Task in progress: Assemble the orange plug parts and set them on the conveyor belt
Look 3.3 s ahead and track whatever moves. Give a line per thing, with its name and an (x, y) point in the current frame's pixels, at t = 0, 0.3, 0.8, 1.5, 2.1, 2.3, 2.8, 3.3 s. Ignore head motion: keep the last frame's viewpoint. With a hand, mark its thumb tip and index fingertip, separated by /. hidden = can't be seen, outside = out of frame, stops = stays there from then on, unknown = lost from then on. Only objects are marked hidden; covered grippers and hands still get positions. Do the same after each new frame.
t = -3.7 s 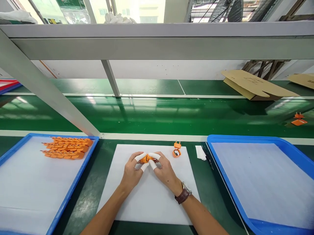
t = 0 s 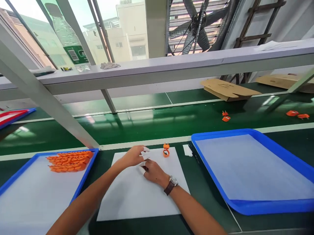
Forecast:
orange plug assembly: (166, 151) (166, 148) (145, 157) (139, 163) (141, 161) (142, 161) (140, 161) (138, 159)
right hand: (142, 168)/(141, 171) (143, 171)/(143, 174) (150, 154)/(145, 156) (141, 165)/(140, 158) (145, 162)/(141, 158) (145, 161)/(142, 156) (143, 165)/(139, 161) (145, 165)/(139, 162)

